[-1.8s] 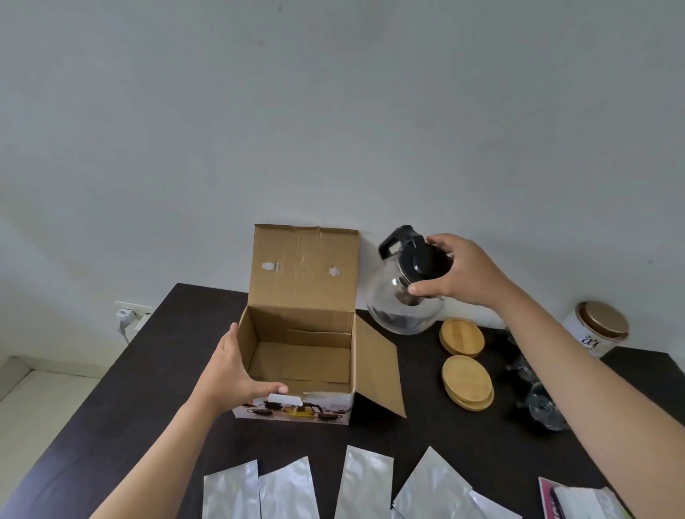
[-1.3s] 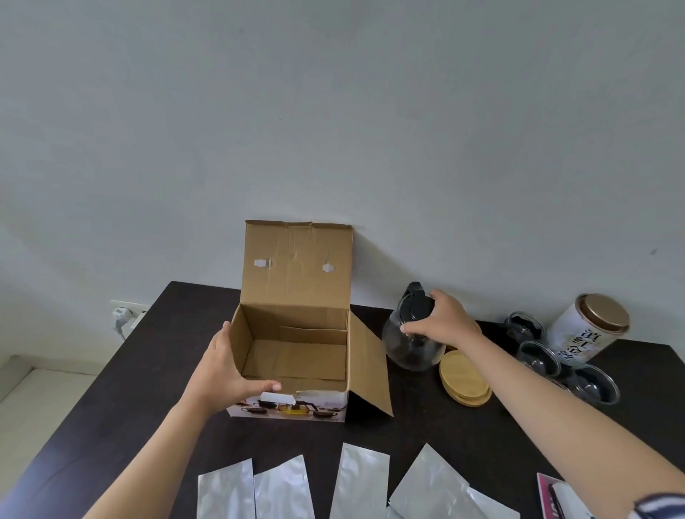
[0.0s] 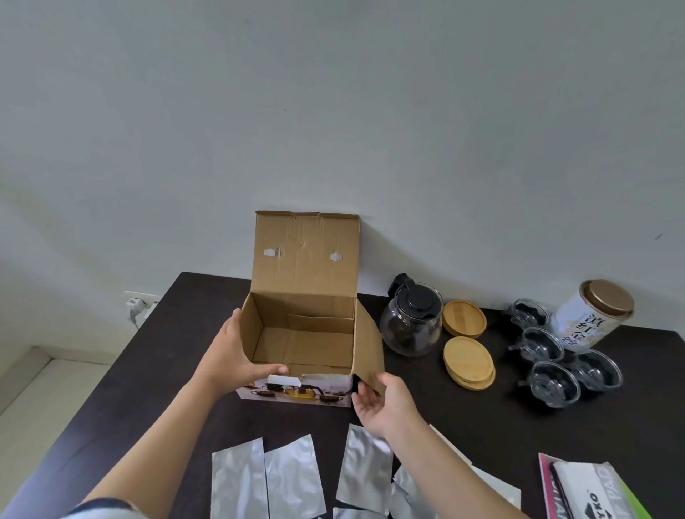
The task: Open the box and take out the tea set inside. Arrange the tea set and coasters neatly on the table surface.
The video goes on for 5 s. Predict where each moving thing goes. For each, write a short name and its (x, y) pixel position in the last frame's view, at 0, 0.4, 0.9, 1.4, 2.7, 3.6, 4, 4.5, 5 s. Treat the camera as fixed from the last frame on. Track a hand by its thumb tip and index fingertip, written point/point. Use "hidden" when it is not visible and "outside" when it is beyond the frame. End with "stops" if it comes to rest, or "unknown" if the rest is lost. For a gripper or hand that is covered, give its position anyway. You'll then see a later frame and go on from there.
red cardboard tea set box: (303, 342) (298, 361) (295, 369) (296, 360) (283, 368) (295, 364) stops
left hand: (289, 369)/(242, 306) (277, 393)/(238, 317) (204, 344)/(175, 350) (259, 372)/(237, 355) (275, 411)/(239, 350) (247, 387)/(232, 360) (252, 388)/(229, 356) (250, 384)/(226, 364) (254, 389)/(246, 368)
right hand: (371, 374)/(363, 378) (371, 389)/(367, 396) (342, 385)/(361, 371) (308, 406)/(328, 375) (315, 390)/(341, 305) (334, 385)/(349, 342) (334, 391)/(349, 345) (309, 399)/(341, 354) (299, 409)/(342, 354)

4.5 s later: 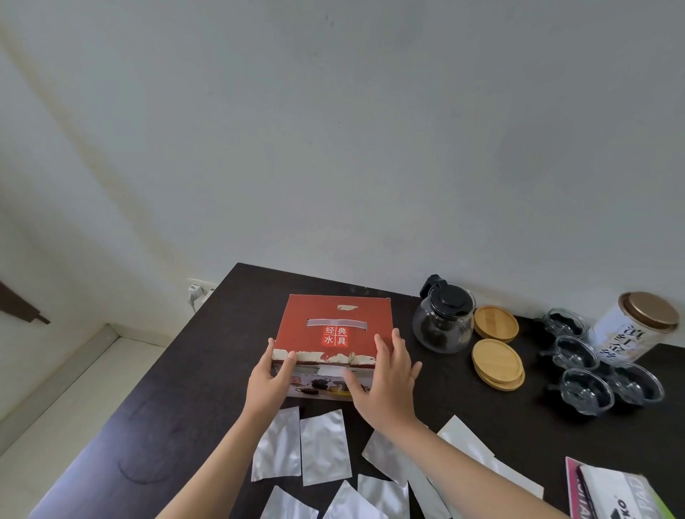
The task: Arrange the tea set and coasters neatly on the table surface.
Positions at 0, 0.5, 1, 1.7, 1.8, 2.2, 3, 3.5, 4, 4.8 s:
red cardboard tea set box: (333, 342) (333, 343) (334, 344) (334, 341) (335, 336) (348, 296) (348, 287) stops
round bamboo coaster: (497, 361) (497, 361) (497, 361) (497, 361) (497, 361) (497, 361) (497, 361) (496, 358) (489, 360) (458, 354)
left hand: (294, 352)/(274, 336) (297, 356)/(291, 339) (297, 357)/(287, 341) (296, 356)/(287, 340) (296, 350)/(288, 335) (312, 296)/(305, 289) (316, 287)/(292, 299) (441, 384)/(389, 351) (446, 395)/(389, 349) (442, 394)/(390, 348)
right hand: (344, 368)/(374, 336) (335, 376)/(375, 335) (340, 358)/(375, 337) (344, 366)/(389, 336) (344, 360)/(388, 331) (351, 306)/(391, 291) (364, 307)/(400, 283) (477, 361)/(490, 347) (475, 372)/(511, 341) (443, 369)/(475, 340)

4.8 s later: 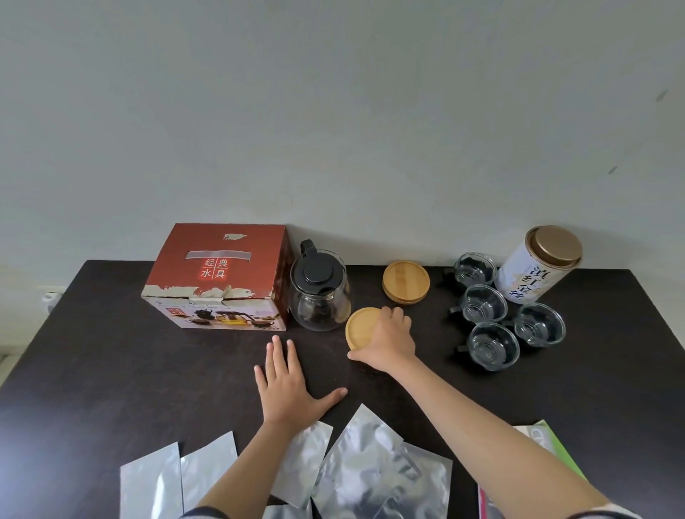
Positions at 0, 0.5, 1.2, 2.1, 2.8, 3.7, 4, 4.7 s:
round bamboo coaster: (366, 327) (423, 340) (419, 332) stops
round bamboo coaster: (407, 280) (407, 280) (405, 279) (376, 278) (412, 281) (422, 287) stops
glass cup with black handle: (473, 271) (473, 271) (473, 271) (473, 271) (473, 271) (467, 269) (465, 268) (410, 270)
left hand: (346, 385)/(289, 338) (307, 369)/(288, 347) (297, 368)/(290, 344) (295, 365)/(260, 338) stops
right hand: (349, 351)/(383, 308) (425, 373)/(417, 312) (398, 310)/(415, 281) (361, 298)/(392, 269) (415, 307)/(408, 258) (447, 260)/(464, 255) (454, 273)/(473, 269) (393, 278)/(418, 262)

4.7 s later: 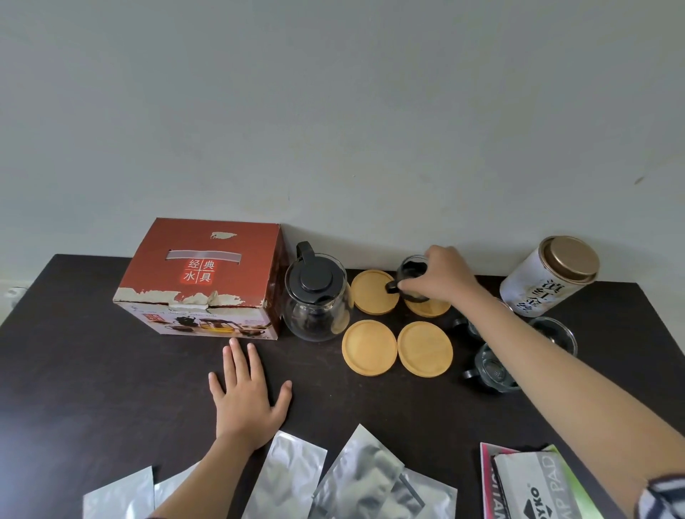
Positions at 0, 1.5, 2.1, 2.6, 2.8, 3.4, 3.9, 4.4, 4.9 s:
glass cup with black handle: (414, 278) (382, 283) stops
glass cup with black handle: (476, 327) (484, 317) (430, 286) stops
glass cup with black handle: (496, 369) (496, 369) (496, 369) (496, 369) (497, 366) (425, 347) (370, 343) stops
right hand: (396, 287)/(423, 270) (474, 329)/(490, 300) (424, 300)/(430, 262) (449, 337)/(465, 285) (484, 399)/(487, 319) (412, 374)/(413, 304) (371, 362)/(356, 309) (420, 371)/(441, 313) (512, 336)/(550, 322)

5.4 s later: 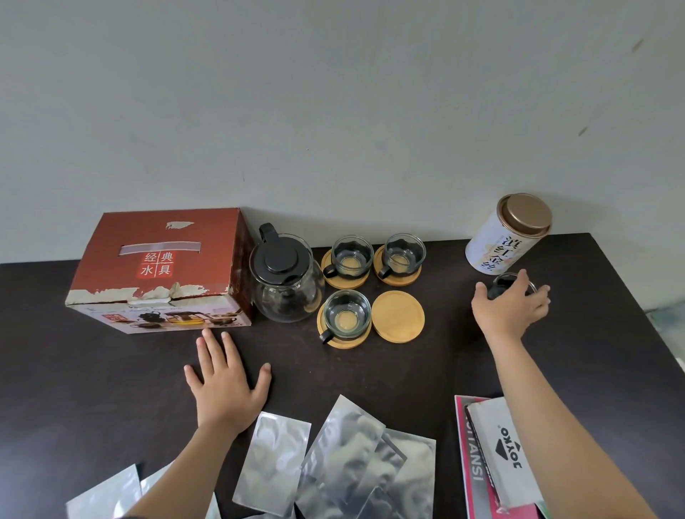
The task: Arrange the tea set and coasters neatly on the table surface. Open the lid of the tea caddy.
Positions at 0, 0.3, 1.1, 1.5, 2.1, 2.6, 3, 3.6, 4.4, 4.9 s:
glass cup with black handle: (508, 289) (493, 294) (398, 309) stops
gold tea caddy lid: (527, 213) (527, 213) (527, 213) (527, 213) (527, 213) (527, 213) (519, 211) (557, 296) (503, 306) (504, 307)
left hand: (265, 363)/(224, 336) (265, 363)/(224, 336) (265, 362)/(224, 335) (265, 362)/(224, 335) (292, 365)/(270, 344) (528, 283)/(483, 246) (526, 257)/(477, 220) (529, 257)/(490, 218) (510, 257)/(477, 220) (506, 280)/(465, 247)
right hand: (482, 287)/(523, 273) (472, 288)/(514, 284) (377, 318)/(405, 279) (377, 316)/(408, 277) (466, 314)/(505, 273) (552, 237)/(562, 217) (511, 219)/(531, 191) (544, 307)/(571, 278) (489, 321)/(513, 288) (520, 331)/(551, 297)

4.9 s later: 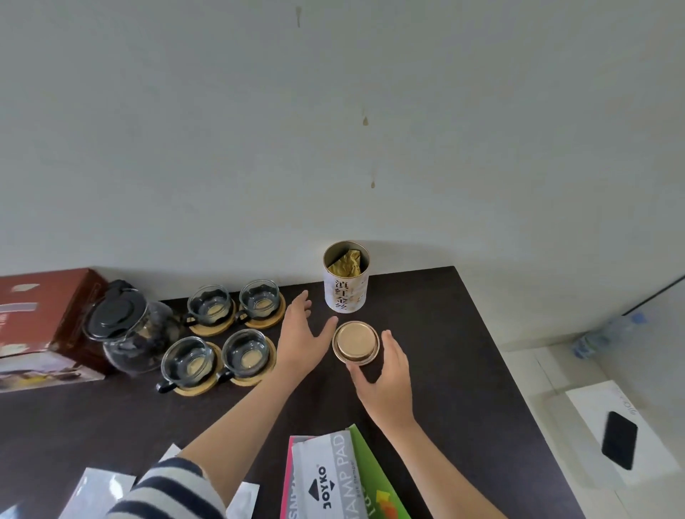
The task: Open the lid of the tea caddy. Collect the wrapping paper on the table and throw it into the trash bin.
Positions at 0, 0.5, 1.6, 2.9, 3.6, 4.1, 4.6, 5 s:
bunch of silver foil wrappers: (123, 489) (123, 489) outside outside outside outside outside outside
left hand: (336, 318)/(303, 290) (234, 437)/(214, 410) outside outside outside outside outside outside
right hand: (352, 366)/(385, 331) (268, 483)/(290, 440) outside outside outside/(144, 474) (90, 515)/(138, 455) outside/(109, 477) outside/(111, 493)

